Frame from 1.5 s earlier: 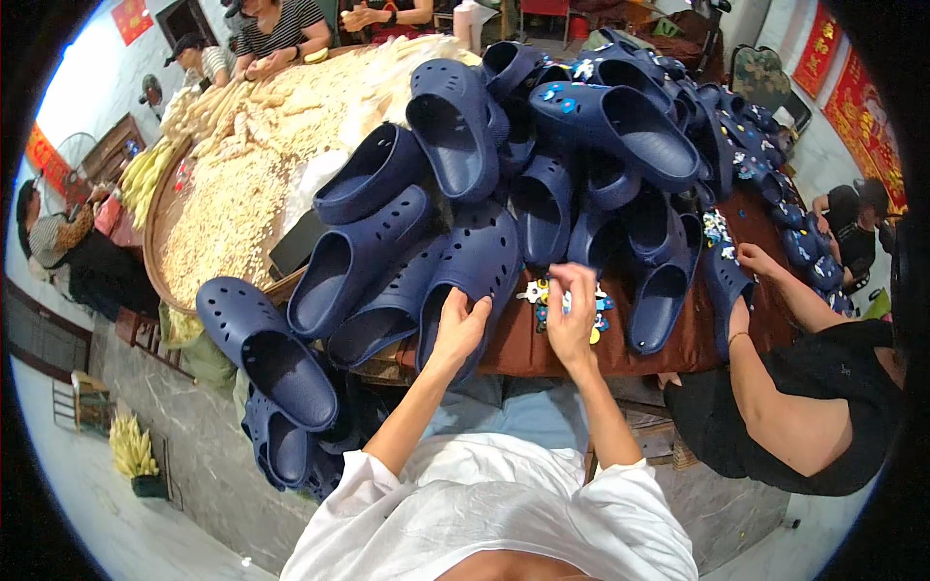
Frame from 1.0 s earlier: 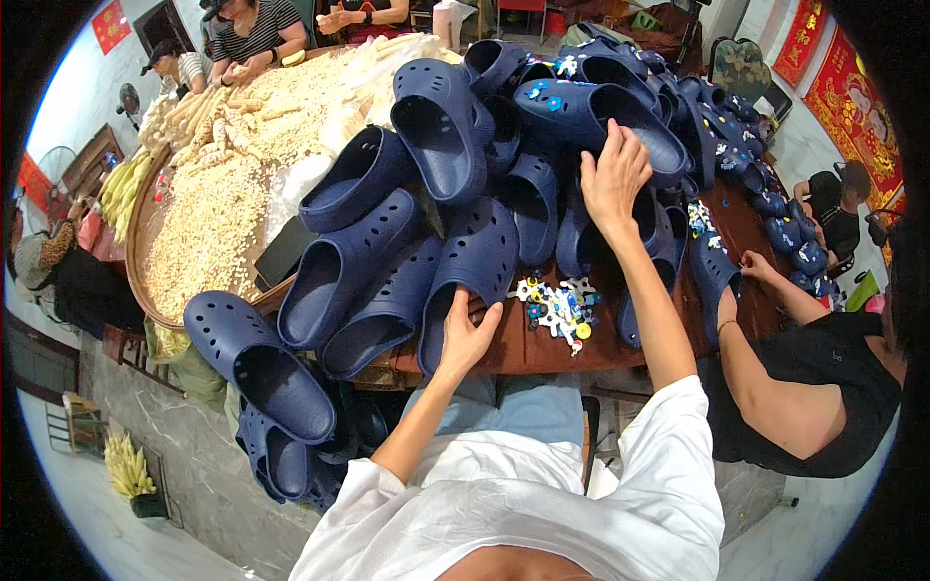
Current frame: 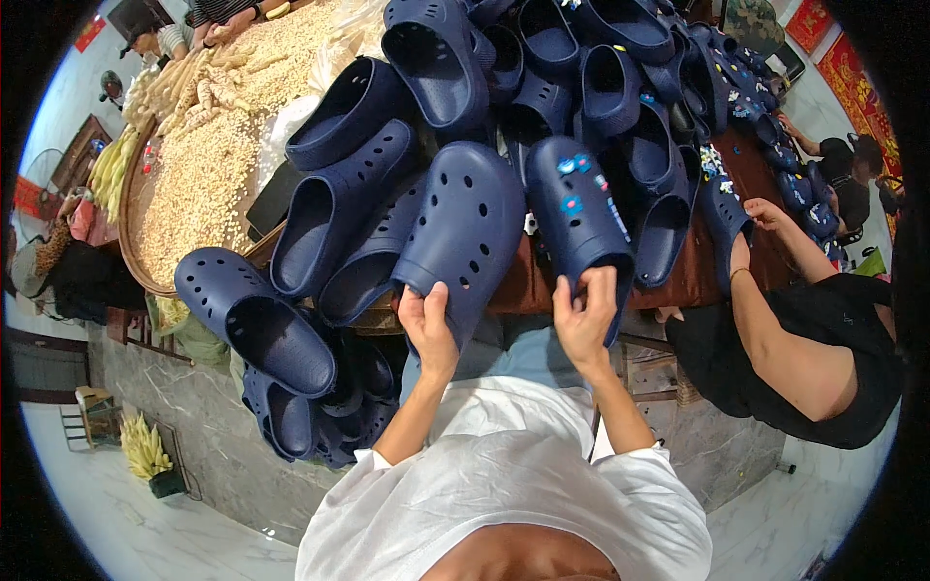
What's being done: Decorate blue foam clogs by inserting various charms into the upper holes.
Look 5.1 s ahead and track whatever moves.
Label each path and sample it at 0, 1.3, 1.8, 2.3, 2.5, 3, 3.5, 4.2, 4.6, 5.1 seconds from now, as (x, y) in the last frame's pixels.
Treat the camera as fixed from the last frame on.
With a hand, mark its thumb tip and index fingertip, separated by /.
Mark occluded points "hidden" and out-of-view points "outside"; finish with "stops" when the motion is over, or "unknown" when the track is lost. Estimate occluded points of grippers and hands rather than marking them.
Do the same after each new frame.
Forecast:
navy blue foam clog: (462, 232) (539, 102) (543, 119) (521, 140) stops
navy blue foam clog: (581, 232) (538, 265) (511, 273) (504, 276) (503, 278) (494, 283) stops
blue and white lettering charm: (616, 219) (616, 219) (616, 219) (616, 219) (528, 247) (523, 257) hidden hidden hidden hidden
blue shark charm: (567, 166) (567, 166) (567, 166) (567, 166) (567, 166) (567, 166) (567, 166) (567, 166) (567, 166) (485, 220)
left hand: (438, 284)/(436, 262) (546, 73)/(538, 67) (541, 117)/(512, 93) (482, 288)/(482, 269) (519, 332)/(515, 305) (508, 281)/(510, 278) (514, 286)/(512, 279) (505, 298)/(507, 300) stops
right hand: (563, 279)/(576, 280) (517, 305)/(527, 288) (484, 313)/(496, 300) (542, 283)/(547, 279) (527, 254)/(540, 246) (516, 263)/(532, 266) (552, 232)/(554, 230) (539, 231)/(545, 232) (508, 222)/(509, 203) (476, 228)/(486, 213)

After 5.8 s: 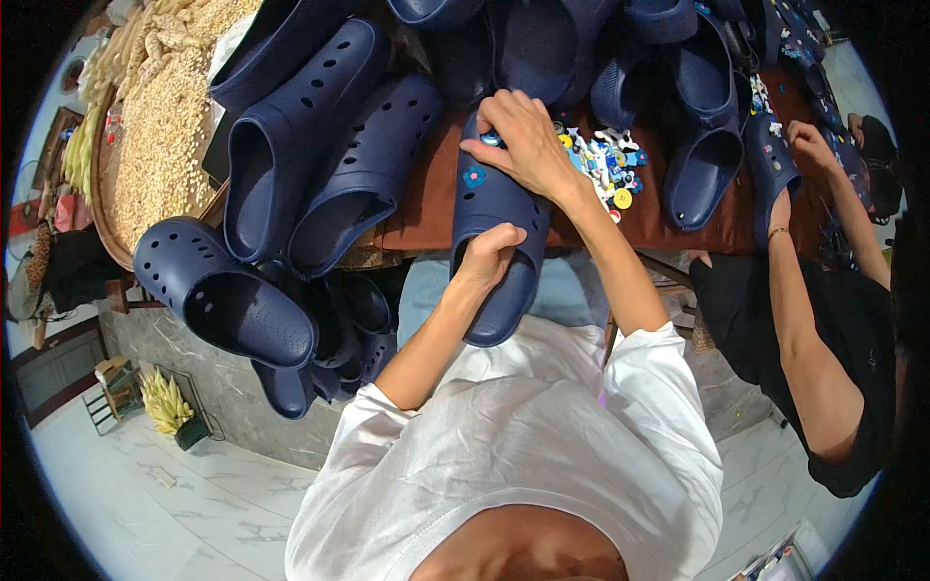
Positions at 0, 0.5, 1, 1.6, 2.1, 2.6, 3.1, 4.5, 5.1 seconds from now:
blue shark charm: (490, 139) (570, 139) hidden hidden hidden hidden hidden hidden hidden
blue flower charm: (504, 137) (504, 137) (512, 134) (544, 140) hidden hidden hidden hidden hidden
blue flower charm: (474, 176) (474, 176) (474, 176) (474, 176) (472, 175) (588, 139) hidden hidden hidden
left hand: (511, 235)/(517, 229) (517, 230)/(508, 238) (519, 230)/(522, 232) (516, 208)/(512, 185) (511, 212)/(502, 190) (517, 207)/(509, 183) (540, 229)/(534, 199) (499, 259)/(489, 218) outside
right hand: (471, 145)/(490, 128) (545, 125)/(567, 132) (500, 131)/(532, 117) (551, 131)/(562, 124) (476, 186)/(479, 165) (583, 141)/(587, 127) (571, 199)/(569, 192) (567, 199)/(571, 175) (562, 196)/(562, 184)

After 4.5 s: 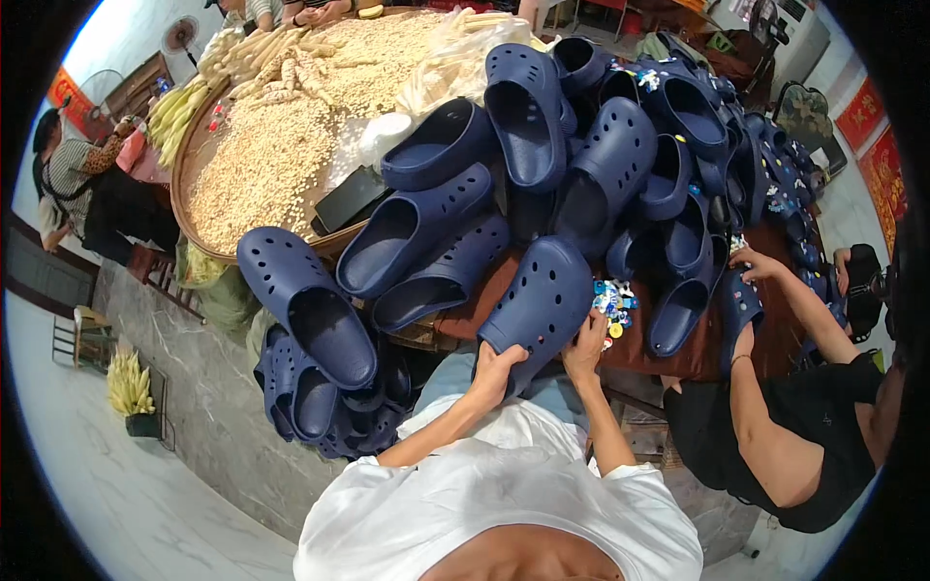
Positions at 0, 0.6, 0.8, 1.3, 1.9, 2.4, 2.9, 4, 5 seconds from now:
navy blue foam clog: (535, 312) (598, 150) (599, 87) (596, 98) (614, 114) stops
left hand: (523, 355)/(520, 328) (593, 121)/(597, 125) (613, 55)/(617, 61) (614, 74)/(606, 68) (558, 289)/(564, 271) (555, 262)/(561, 266) (549, 267)/(541, 244) (549, 259)/(546, 236) (557, 245)/(547, 217)
right hand: (574, 330)/(581, 311) (571, 326)/(573, 317) (566, 328)/(568, 316) (568, 330)/(569, 318) (589, 309)/(592, 298) (574, 249)/(606, 236) (604, 233)/(622, 227) (616, 219)/(630, 215) (591, 220)/(616, 219)

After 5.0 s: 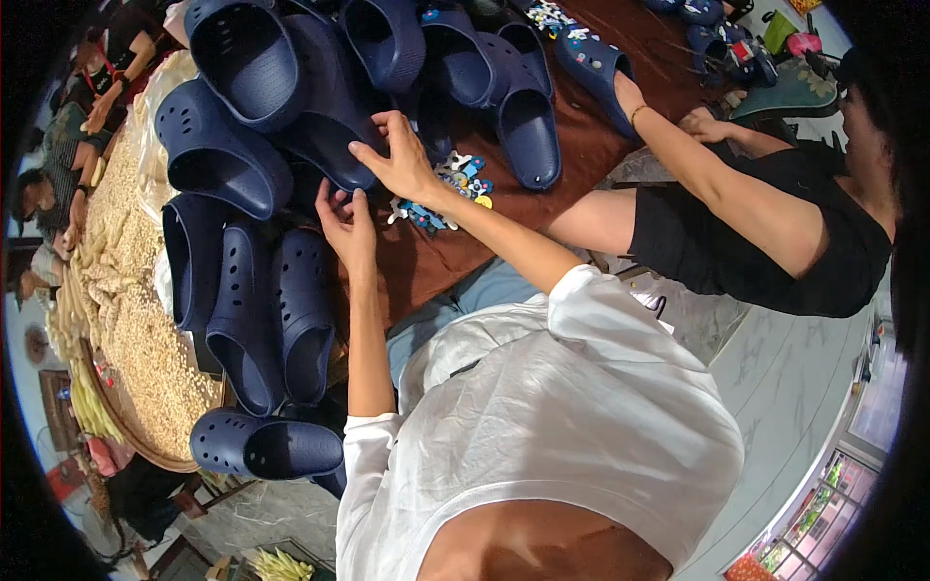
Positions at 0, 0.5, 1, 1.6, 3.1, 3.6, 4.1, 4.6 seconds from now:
navy blue foam clog: (327, 109) (325, 121) (325, 121) (308, 121) (285, 149) stops
navy blue foam clog: (244, 55) (244, 55) (244, 55) (244, 55) (265, 59) (319, 183) (386, 303) (377, 322)
left hand: (354, 194)/(326, 180) (349, 186)/(340, 182) (329, 193)/(331, 192) (315, 188)/(324, 187) (340, 231)/(330, 218) (336, 267)/(315, 235) (415, 324)/(347, 291) (395, 345)/(354, 315)
right hand: (352, 149)/(377, 118) (388, 152)/(389, 141) (379, 153)/(386, 113) (405, 151)/(412, 126) (300, 103)/(299, 77) (421, 282)/(417, 266) (468, 319)/(462, 298) (413, 310)/(403, 261)

